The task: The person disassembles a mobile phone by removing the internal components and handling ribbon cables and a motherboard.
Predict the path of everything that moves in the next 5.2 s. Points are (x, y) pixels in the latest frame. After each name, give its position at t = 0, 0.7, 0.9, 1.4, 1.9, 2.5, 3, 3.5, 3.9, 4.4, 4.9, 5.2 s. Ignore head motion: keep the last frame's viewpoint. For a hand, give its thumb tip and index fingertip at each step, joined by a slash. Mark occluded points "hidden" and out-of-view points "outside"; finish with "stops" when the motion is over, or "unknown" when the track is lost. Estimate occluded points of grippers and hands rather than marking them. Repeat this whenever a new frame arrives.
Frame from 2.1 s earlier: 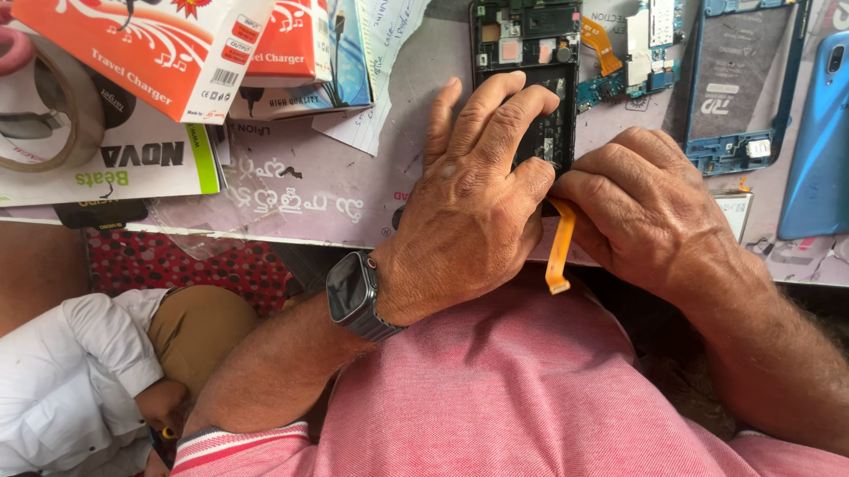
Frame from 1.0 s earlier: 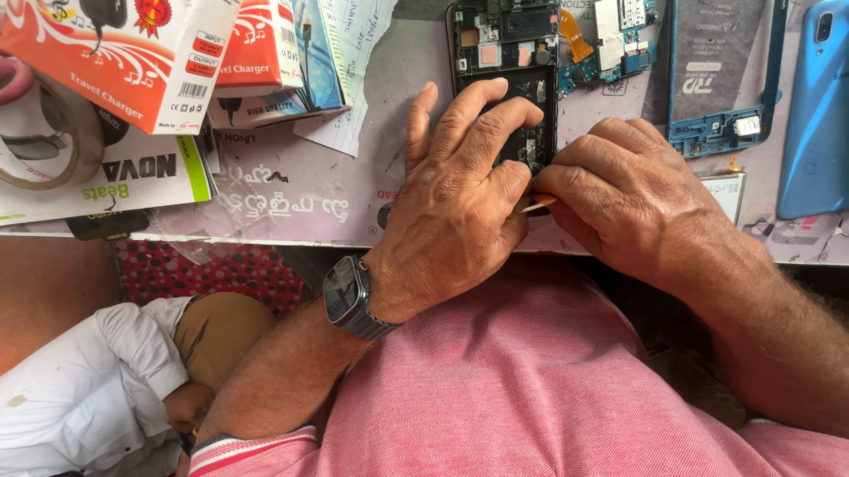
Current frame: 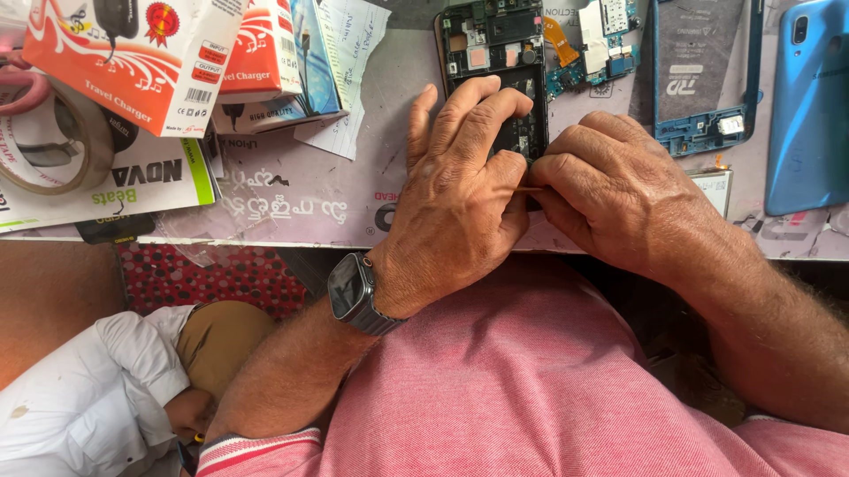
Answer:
long orange ribbon cable: (520, 189) (524, 204) (524, 213) (520, 207) (503, 200) (513, 206) (515, 219) (545, 243) (542, 237) (546, 233) (548, 205) (547, 199)
left hand: (520, 189)/(513, 181) (531, 199)/(519, 173) (537, 193)/(523, 172) (538, 199)/(523, 172) (516, 188)/(514, 171) (519, 206)/(513, 173) (536, 200)/(516, 179) (511, 186)/(510, 176) (519, 188)/(512, 175) (514, 189)/(510, 175) (523, 183)/(518, 167) (514, 189)/(510, 179)

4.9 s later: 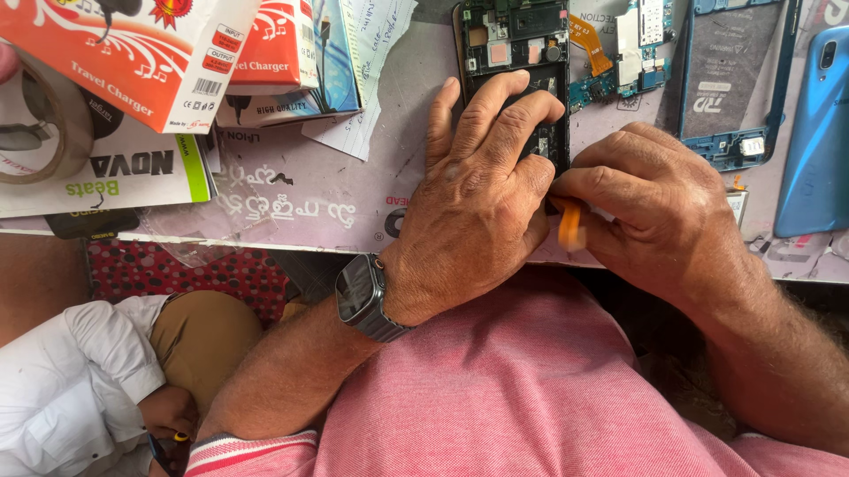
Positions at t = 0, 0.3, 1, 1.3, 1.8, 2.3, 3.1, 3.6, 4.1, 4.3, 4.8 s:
black phone chassis: (515, 97) (514, 99) (519, 100) (521, 102) (520, 103) (523, 102) (531, 109) (551, 130) (532, 137) (536, 133) (551, 146)
long orange ribbon cable: (570, 221) (570, 215) (554, 211) (548, 198) (549, 194) (547, 191) (552, 178) (569, 148) (561, 138) (570, 134) (577, 140)
left hand: (546, 197)/(543, 180) (536, 203)/(534, 193) (546, 205)/(540, 187) (539, 204)/(539, 190) (547, 195)/(546, 185) (543, 207)/(547, 200) (548, 215)/(571, 196) (566, 220)/(572, 208) (493, 270)/(434, 140) (494, 243)/(461, 130) (541, 226)/(570, 202)
right hand: (557, 210)/(556, 183) (562, 213)/(559, 181) (563, 213)/(565, 186) (563, 210)/(568, 188) (563, 207)/(565, 186) (570, 213)/(575, 188) (575, 216)/(578, 192) (592, 224)/(601, 203) (579, 223)/(592, 209) (585, 212)/(594, 204) (583, 222)/(601, 214)

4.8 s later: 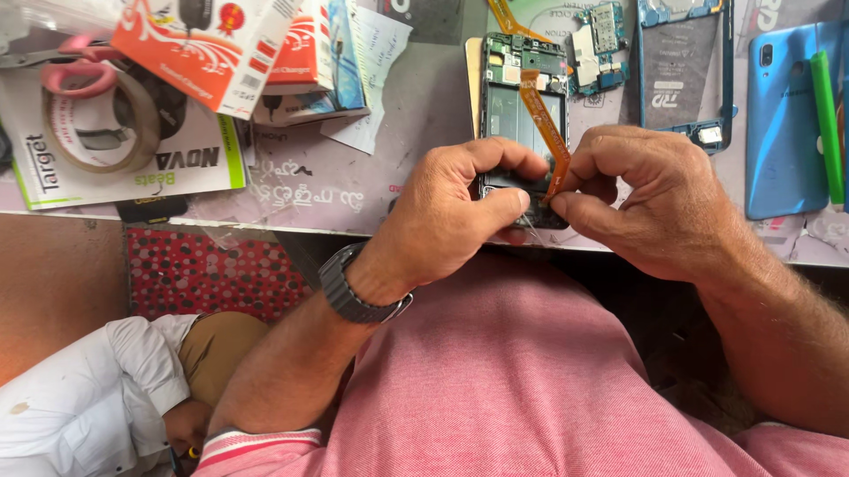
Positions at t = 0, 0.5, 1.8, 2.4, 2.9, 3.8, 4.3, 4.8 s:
black phone chassis: (523, 130) (526, 126) (533, 127) (522, 119) (522, 122) (522, 144) stops
long orange ribbon cable: (547, 129) (547, 155) (646, 176) (612, 247) (593, 251) (602, 136) (583, 135) (577, 139)
left hand: (520, 196)/(544, 176) (530, 198)/(540, 197) (528, 200)/(538, 196) (513, 192)/(534, 190) (524, 196)/(536, 188) (520, 214)/(538, 213) stops
right hand: (560, 198)/(574, 190) (554, 211)/(563, 195) (587, 187)/(589, 165) (558, 210)/(578, 191) (545, 216)/(569, 198) (570, 200)/(571, 160) (561, 210)/(561, 178) (553, 211)/(557, 177)

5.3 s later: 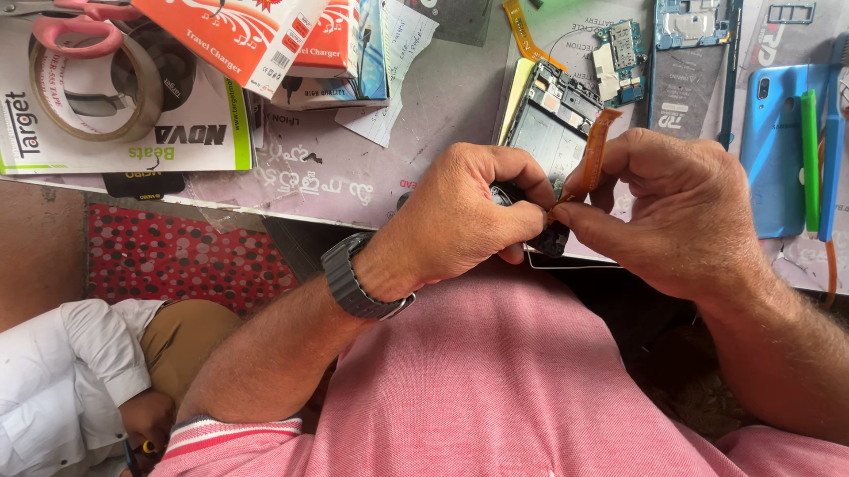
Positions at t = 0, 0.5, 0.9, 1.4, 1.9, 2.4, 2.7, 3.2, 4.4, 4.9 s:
long orange ribbon cable: (593, 155) (613, 171) (620, 174) (610, 176) (591, 164) (590, 149) (586, 150) (581, 147) (576, 147) (563, 148)
right hand: (562, 216)/(572, 185) (559, 220)/(571, 198) (562, 218)/(575, 190) (559, 217)/(574, 194) (563, 217)/(577, 194) (557, 221)/(580, 183) (558, 221)/(580, 168) (558, 221)/(593, 152) (559, 218)/(604, 126) (553, 224)/(593, 131)

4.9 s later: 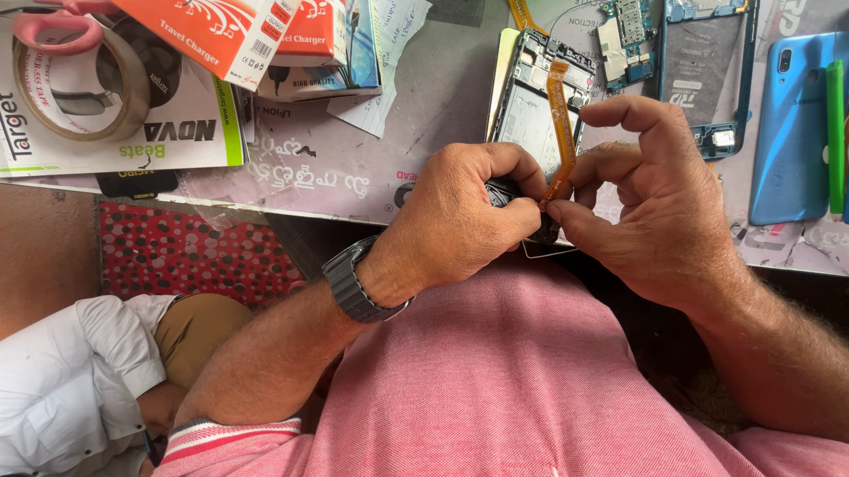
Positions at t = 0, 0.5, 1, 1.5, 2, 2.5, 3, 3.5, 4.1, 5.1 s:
black phone chassis: (536, 129) (538, 129) (539, 128) (535, 127) (539, 127) (546, 132) (544, 135) (546, 137) (540, 147) (540, 149)
long orange ribbon cable: (562, 133) (585, 137) (589, 137) (586, 139) (582, 143) (588, 137) (606, 135) (633, 136) (632, 271) (588, 291)
left hand: (533, 207)/(537, 199) (537, 207)/(540, 199) (534, 209)/(539, 203) (536, 205)/(542, 200) (539, 199)/(541, 195) (539, 200)/(546, 195) (538, 213)/(552, 208) (542, 212)/(553, 207) (539, 215)/(548, 213) (537, 215)/(551, 215)
right hand: (553, 214)/(594, 114) (554, 212)/(591, 122) (556, 209)/(593, 123) (554, 213)/(602, 121) (563, 208)/(604, 118) (568, 200)/(585, 125) (575, 199)/(590, 145) (594, 201)/(615, 160) (581, 224)/(599, 210) (567, 265)/(583, 256)

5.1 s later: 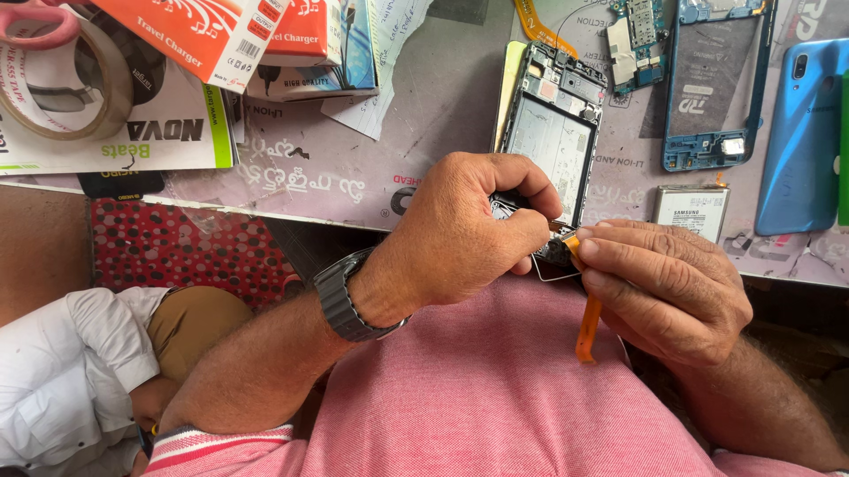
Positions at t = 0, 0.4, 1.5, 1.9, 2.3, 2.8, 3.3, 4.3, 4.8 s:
long orange ribbon cable: (592, 305) (603, 306) (622, 254) (616, 247) (607, 249) (610, 197) (625, 182) (604, 156) (607, 150)
right hand: (570, 276)/(589, 268) (569, 271)/(590, 259) (569, 222)/(603, 212) (567, 216)/(600, 205) (560, 220)/(593, 207) (570, 229)/(595, 196) (575, 228)/(598, 195) (569, 232)/(593, 185) (572, 231)/(593, 177)

